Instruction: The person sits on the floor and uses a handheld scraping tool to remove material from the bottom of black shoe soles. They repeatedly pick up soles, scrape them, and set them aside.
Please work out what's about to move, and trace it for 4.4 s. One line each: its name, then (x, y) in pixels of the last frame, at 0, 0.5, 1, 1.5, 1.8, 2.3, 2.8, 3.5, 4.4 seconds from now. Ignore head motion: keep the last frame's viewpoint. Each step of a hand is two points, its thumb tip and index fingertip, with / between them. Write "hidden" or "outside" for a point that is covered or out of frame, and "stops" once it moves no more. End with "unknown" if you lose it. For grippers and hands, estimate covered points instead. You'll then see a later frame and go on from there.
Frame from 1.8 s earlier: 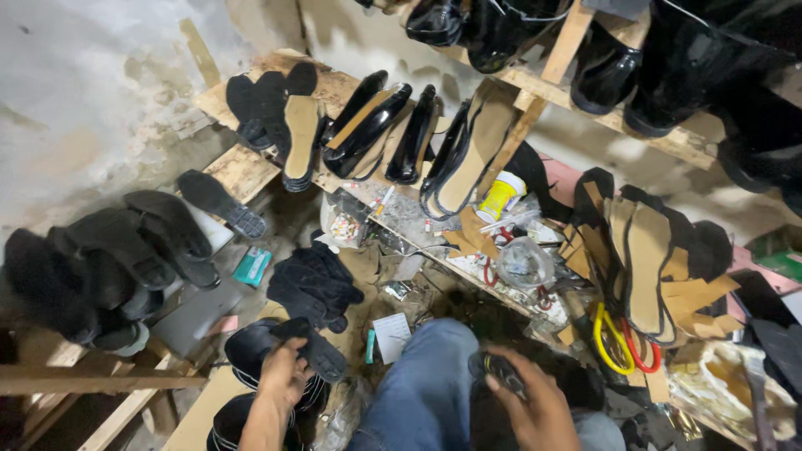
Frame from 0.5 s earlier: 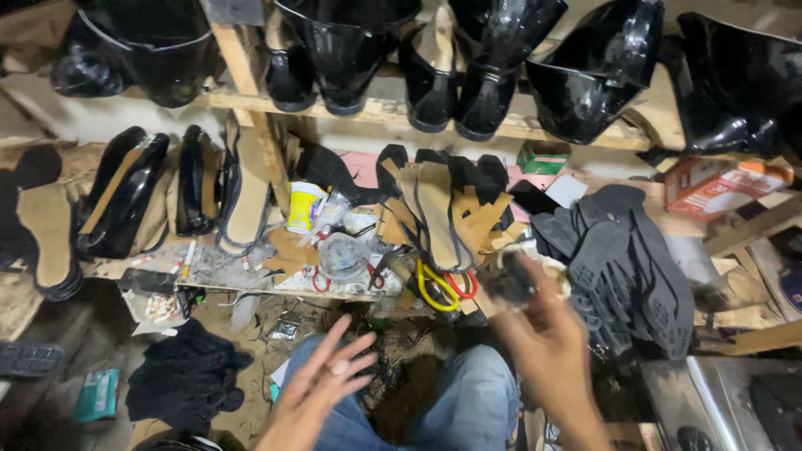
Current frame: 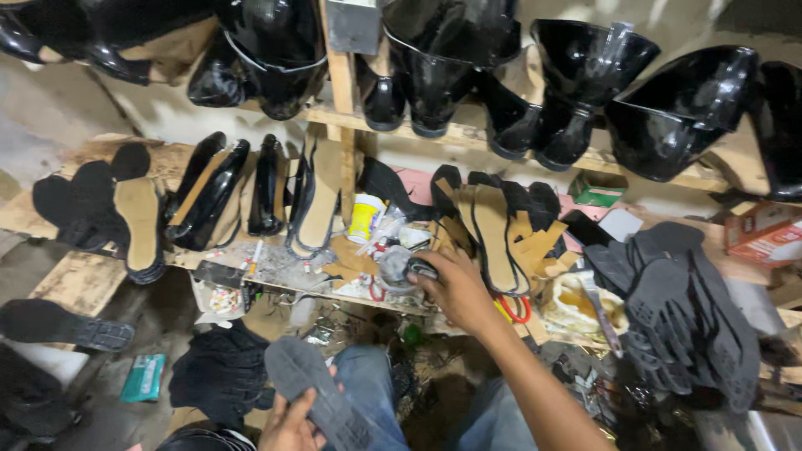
small dark scraping tool: (422, 268) (409, 256) (411, 298) (418, 315) (426, 330) (433, 337) (430, 331) (427, 348) (405, 332)
black shoe sole: (318, 395) (324, 383) (396, 349) (408, 358) (403, 362) (398, 366) (390, 350) (372, 318) (347, 303)
left hand: (311, 382)/(302, 356) (315, 380)/(303, 354) (395, 352)/(371, 290) (400, 359)/(385, 303) (396, 364)/(375, 303) (391, 365)/(373, 303) (383, 350)/(376, 312) (384, 351)/(373, 318) (384, 339)/(357, 299)
right hand: (415, 281)/(418, 256) (405, 266)/(412, 249) (398, 316)/(402, 283) (414, 335)/(409, 291) (417, 335)/(419, 298) (422, 345)/(420, 305) (421, 347)/(423, 307) (427, 361)/(413, 322) (442, 358)/(406, 313)

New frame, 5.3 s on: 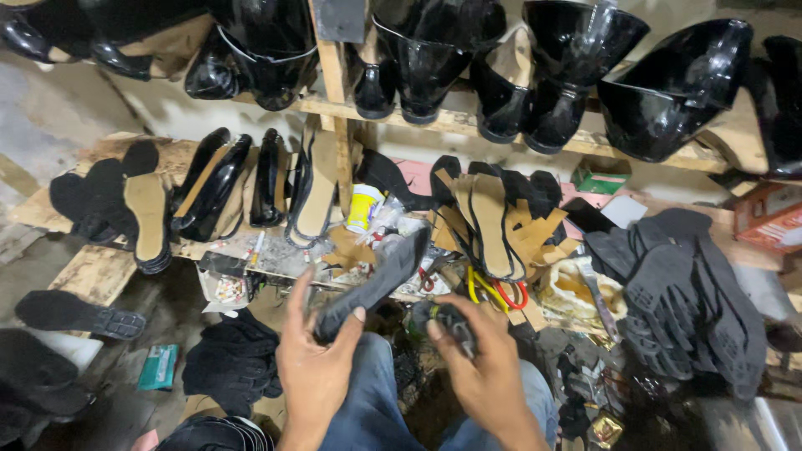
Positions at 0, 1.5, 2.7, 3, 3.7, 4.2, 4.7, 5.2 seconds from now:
small dark scraping tool: (446, 326) (426, 308) (409, 331) (407, 352) (400, 332) (405, 343) (398, 341) (419, 352)
black shoe sole: (373, 286) (404, 356) (392, 343) (399, 358) (401, 364) (388, 341) (378, 332) (366, 328)
left hand: (360, 320)/(316, 276) (406, 357)/(392, 306) (346, 324)/(387, 307) (345, 326)/(397, 305) (362, 344)/(397, 343) (328, 328)/(378, 294) (334, 325)/(395, 307) (350, 331)/(343, 284)
right hand: (432, 331)/(439, 302) (430, 330)/(418, 291) (411, 359)/(402, 312) (403, 365)/(401, 322) (426, 347)/(398, 303) (410, 359)/(400, 320) (399, 357)/(391, 314) (408, 357)/(417, 324)

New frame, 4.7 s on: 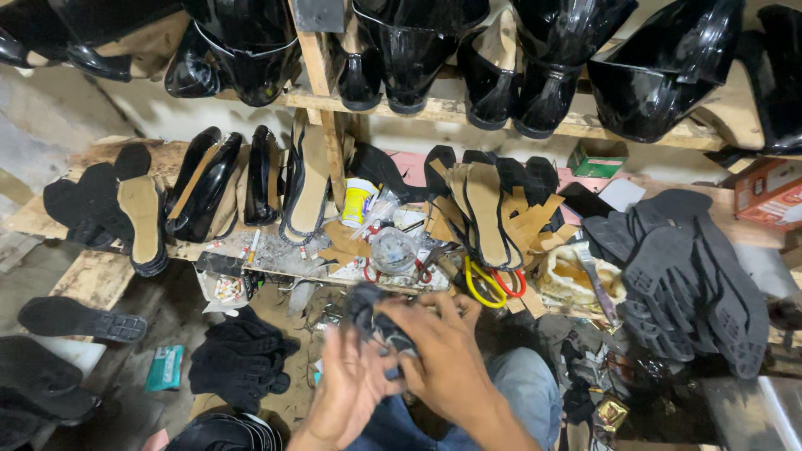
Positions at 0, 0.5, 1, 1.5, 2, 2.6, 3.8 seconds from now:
small dark scraping tool: (392, 333) (415, 344) (404, 342) (389, 354) (440, 321) (415, 313) (290, 302)
black shoe sole: (373, 326) (361, 322) (350, 309) (342, 312) (329, 324) (309, 328) (291, 299)
left hand: (328, 320)/(390, 300) (345, 326)/(336, 279) (326, 317)/(350, 282) (345, 323)/(312, 276) (347, 329)/(314, 286) (319, 325)/(305, 296) (350, 369)/(348, 347)
right hand: (394, 350)/(384, 307) (404, 350)/(412, 316) (392, 357)/(397, 319) (387, 374)/(390, 327) (434, 338)/(432, 302) (404, 333)/(413, 295) (286, 318)/(286, 275)

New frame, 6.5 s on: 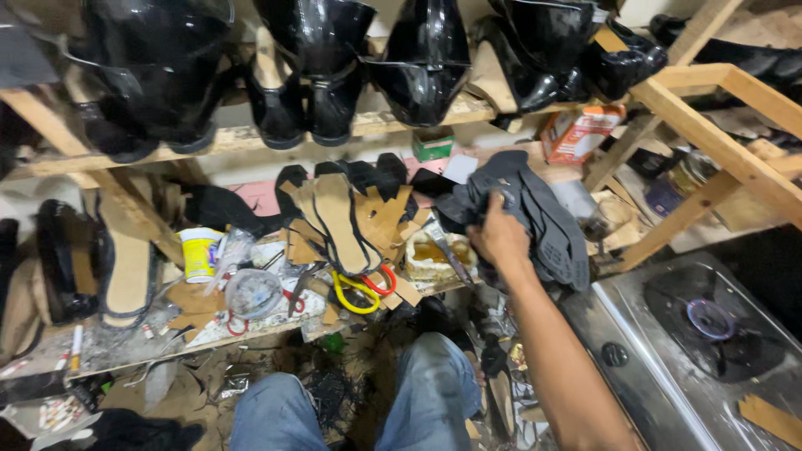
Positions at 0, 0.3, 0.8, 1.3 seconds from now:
small dark scraping tool: (494, 203) (492, 201) (528, 196) (350, 291)
dark gray shoe sole: (504, 194) (504, 194) (505, 205) (293, 346)
right hand: (473, 227)/(502, 189) (473, 216)/(510, 181) (511, 199)/(535, 176) (359, 321)/(355, 265)

